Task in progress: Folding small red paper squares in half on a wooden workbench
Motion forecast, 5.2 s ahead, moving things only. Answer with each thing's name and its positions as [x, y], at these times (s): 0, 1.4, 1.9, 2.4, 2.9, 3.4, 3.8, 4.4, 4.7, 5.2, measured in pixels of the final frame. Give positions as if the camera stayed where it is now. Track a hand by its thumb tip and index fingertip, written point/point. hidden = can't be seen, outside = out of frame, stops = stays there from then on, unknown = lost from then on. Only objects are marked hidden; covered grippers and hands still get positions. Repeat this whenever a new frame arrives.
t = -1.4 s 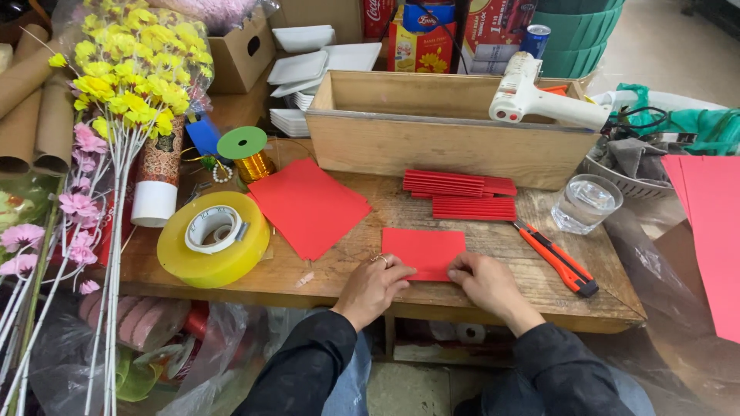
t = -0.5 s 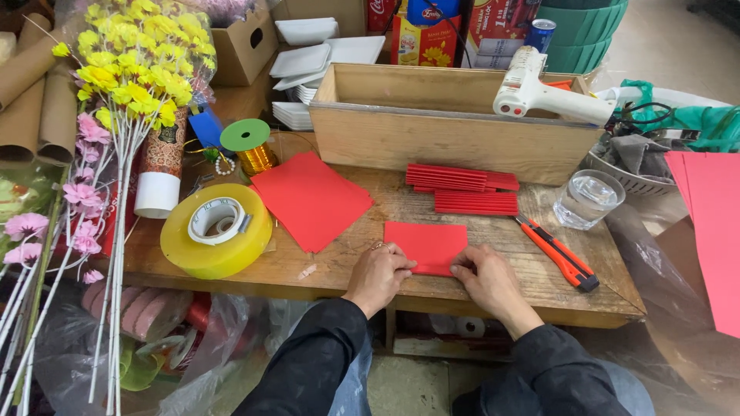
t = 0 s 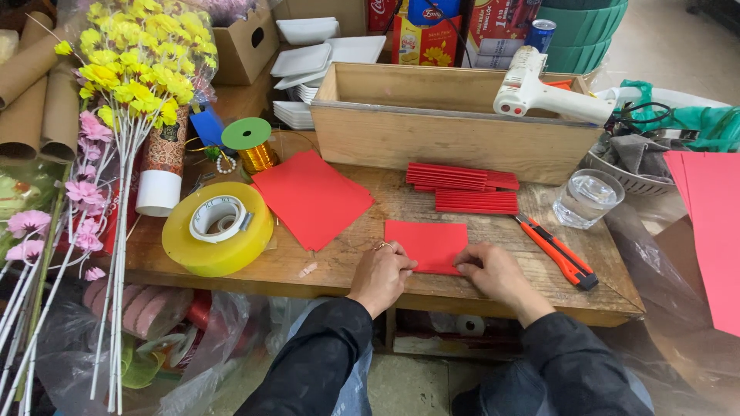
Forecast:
small partly pleated red paper: [425, 247] [425, 244] [426, 245] [427, 247] [427, 244] [427, 247] [392, 276] [419, 252] [420, 258] [425, 257]
left hand: [408, 275]/[413, 272] [419, 318]/[416, 260] [411, 319]/[415, 260] [408, 319]/[414, 260] [448, 338]/[439, 266] [399, 316]/[374, 273] [396, 289]/[406, 300] [396, 277]/[396, 250] [404, 283]/[411, 262] [399, 285]/[415, 277]
right hand: [459, 268]/[455, 264] [431, 283]/[432, 259] [427, 289]/[427, 263] [472, 290]/[469, 267] [474, 292]/[472, 269] [473, 295]/[471, 270] [452, 331]/[446, 303] [454, 304]/[448, 283] [456, 286]/[446, 275] [446, 284]/[445, 279]

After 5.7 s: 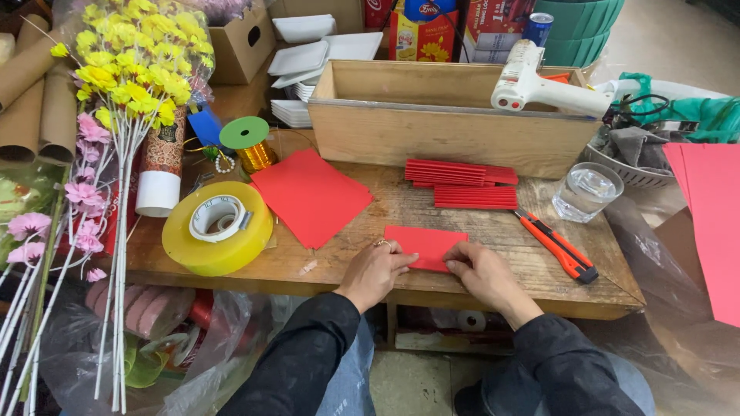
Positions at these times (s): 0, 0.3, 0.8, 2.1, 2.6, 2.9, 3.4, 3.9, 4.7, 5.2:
small partly pleated red paper: [425, 248] [426, 247] [427, 249] [424, 249] [426, 249] [427, 251] [408, 267] [383, 267] [421, 260] [422, 255]
left hand: [408, 271]/[413, 267] [407, 273]/[411, 269] [411, 273]/[412, 273] [424, 307]/[413, 257] [460, 332]/[446, 262] [425, 324]/[412, 259] [400, 314]/[373, 298] [388, 278]/[384, 270] [396, 284]/[409, 266] [407, 272]/[412, 269]
right hand: [449, 265]/[446, 261] [449, 266]/[447, 261] [450, 270]/[449, 264] [433, 292]/[432, 264] [465, 294]/[464, 269] [468, 294]/[466, 269] [457, 302]/[451, 275] [470, 304]/[469, 277] [456, 289]/[452, 270] [448, 275]/[448, 271]

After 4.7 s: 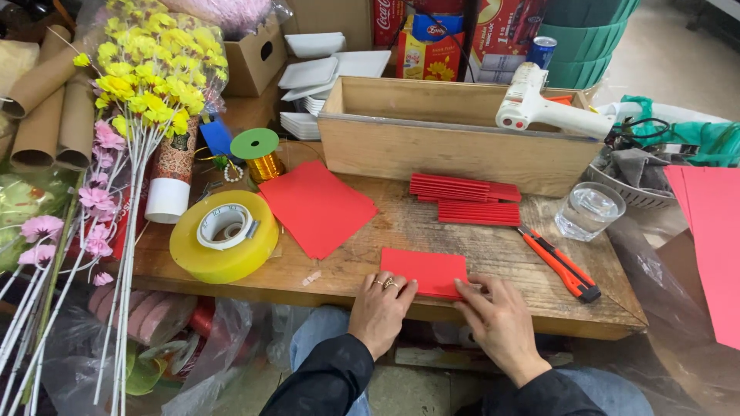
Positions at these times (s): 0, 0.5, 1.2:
left hand: [397, 298]/[411, 280] [408, 286]/[413, 283] [408, 281]/[408, 284]
right hand: [457, 305]/[453, 285] [450, 290]/[450, 286] [450, 283]/[449, 282]

